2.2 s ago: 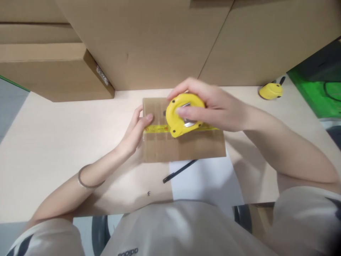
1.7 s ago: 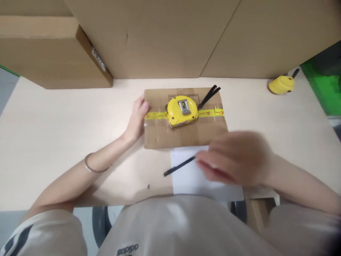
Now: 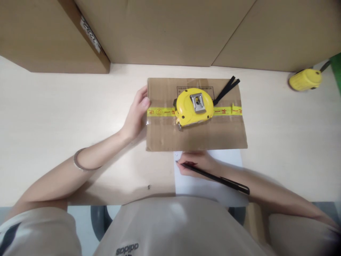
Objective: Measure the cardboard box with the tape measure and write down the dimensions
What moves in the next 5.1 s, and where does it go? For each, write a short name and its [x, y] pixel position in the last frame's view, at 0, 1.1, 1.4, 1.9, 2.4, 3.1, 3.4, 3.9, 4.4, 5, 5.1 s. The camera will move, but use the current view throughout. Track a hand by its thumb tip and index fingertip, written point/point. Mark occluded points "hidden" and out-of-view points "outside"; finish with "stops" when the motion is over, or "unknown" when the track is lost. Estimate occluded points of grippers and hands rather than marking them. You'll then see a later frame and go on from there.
black pen: [213, 176] [214, 180] [215, 179] [214, 178] [214, 180] [214, 182] [213, 183] [214, 181] [215, 182] [214, 185] [214, 186]

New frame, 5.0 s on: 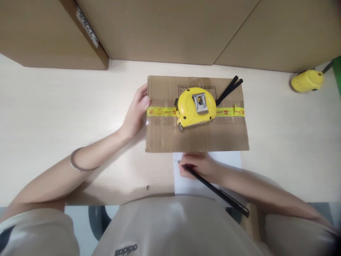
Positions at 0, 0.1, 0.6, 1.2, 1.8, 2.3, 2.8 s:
yellow tape measure with metal clip: [196, 107] [196, 107] [196, 107] [196, 107] [187, 116] [200, 96] [276, 98]
black pen: [214, 188] [215, 188] [226, 187] [184, 166] stops
left hand: [146, 99]/[157, 87] [146, 98]/[157, 87] [147, 97]/[158, 86] [158, 112]/[150, 71] [124, 83]/[162, 90] [146, 98]/[160, 90] [149, 99]/[160, 90]
right hand: [182, 166]/[185, 172] [182, 166]/[185, 171] [187, 165]/[189, 169] [217, 174]/[209, 171] [181, 132]/[184, 94] [184, 114]/[176, 84] [269, 111]/[262, 94]

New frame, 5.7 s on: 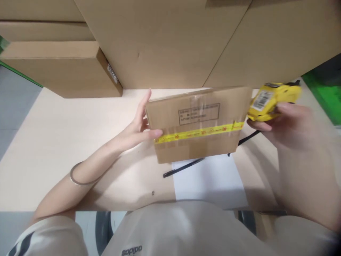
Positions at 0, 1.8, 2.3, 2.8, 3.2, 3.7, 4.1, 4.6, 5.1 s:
small cardboard box with yellow tape: [198, 127] [191, 138] [190, 126] stops
yellow tape measure with metal clip: [271, 101] [158, 116] [190, 114] [185, 116] stops
black pen: [183, 167] [183, 167] [183, 167] [183, 167] [188, 177] [211, 180] [208, 177] stops
left hand: [162, 134]/[154, 91] [162, 160]/[146, 110] [154, 111]/[162, 109] [151, 117]/[150, 107] [149, 120]/[158, 105] [147, 121]/[157, 107] stops
right hand: [268, 99]/[246, 103] [186, 117]/[176, 104] [182, 112]/[179, 98] [193, 171]/[204, 175] [206, 163]/[202, 169] [180, 175]/[184, 174] [181, 174]/[187, 176] stops

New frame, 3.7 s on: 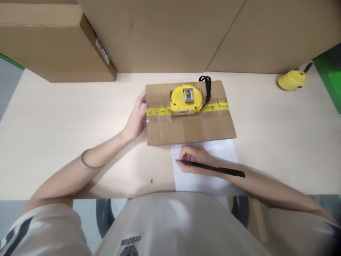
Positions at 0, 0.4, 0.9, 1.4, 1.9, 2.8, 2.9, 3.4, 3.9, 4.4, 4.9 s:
black pen: [210, 168] [208, 165] [207, 166] [207, 166] [208, 164] [210, 167] [209, 168] [207, 165] [213, 168] [202, 153] [197, 151]
left hand: [143, 106]/[154, 91] [144, 105]/[153, 92] [144, 106]/[153, 92] [142, 107]/[152, 92] [142, 107]/[152, 91] [142, 107]/[152, 92] [142, 107]/[152, 92] [142, 107]/[152, 92] [143, 107]/[152, 91] [150, 118]/[153, 93] [150, 118]/[150, 89]
right hand: [179, 163]/[182, 163] [179, 162]/[186, 164] [180, 163]/[186, 164] [179, 162]/[184, 165] [179, 161]/[185, 164] [181, 161]/[188, 164] [181, 162]/[189, 164] [181, 163]/[187, 166] [185, 166]/[191, 165] [223, 154]/[217, 155] [198, 108]/[199, 101]

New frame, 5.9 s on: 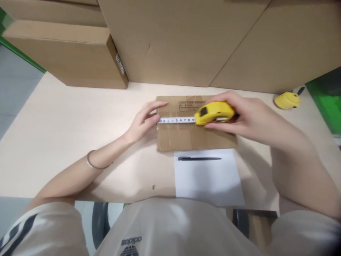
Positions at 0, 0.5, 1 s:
small cardboard box with yellow tape: [195, 123] [195, 123] [200, 128]
yellow tape measure with metal clip: [215, 113] [260, 117] [183, 117]
left hand: [158, 117]/[164, 104] [159, 117]/[164, 104] [154, 107]/[166, 99]
right hand: [210, 124]/[208, 106] [244, 126]/[244, 114] [190, 124]/[176, 116]

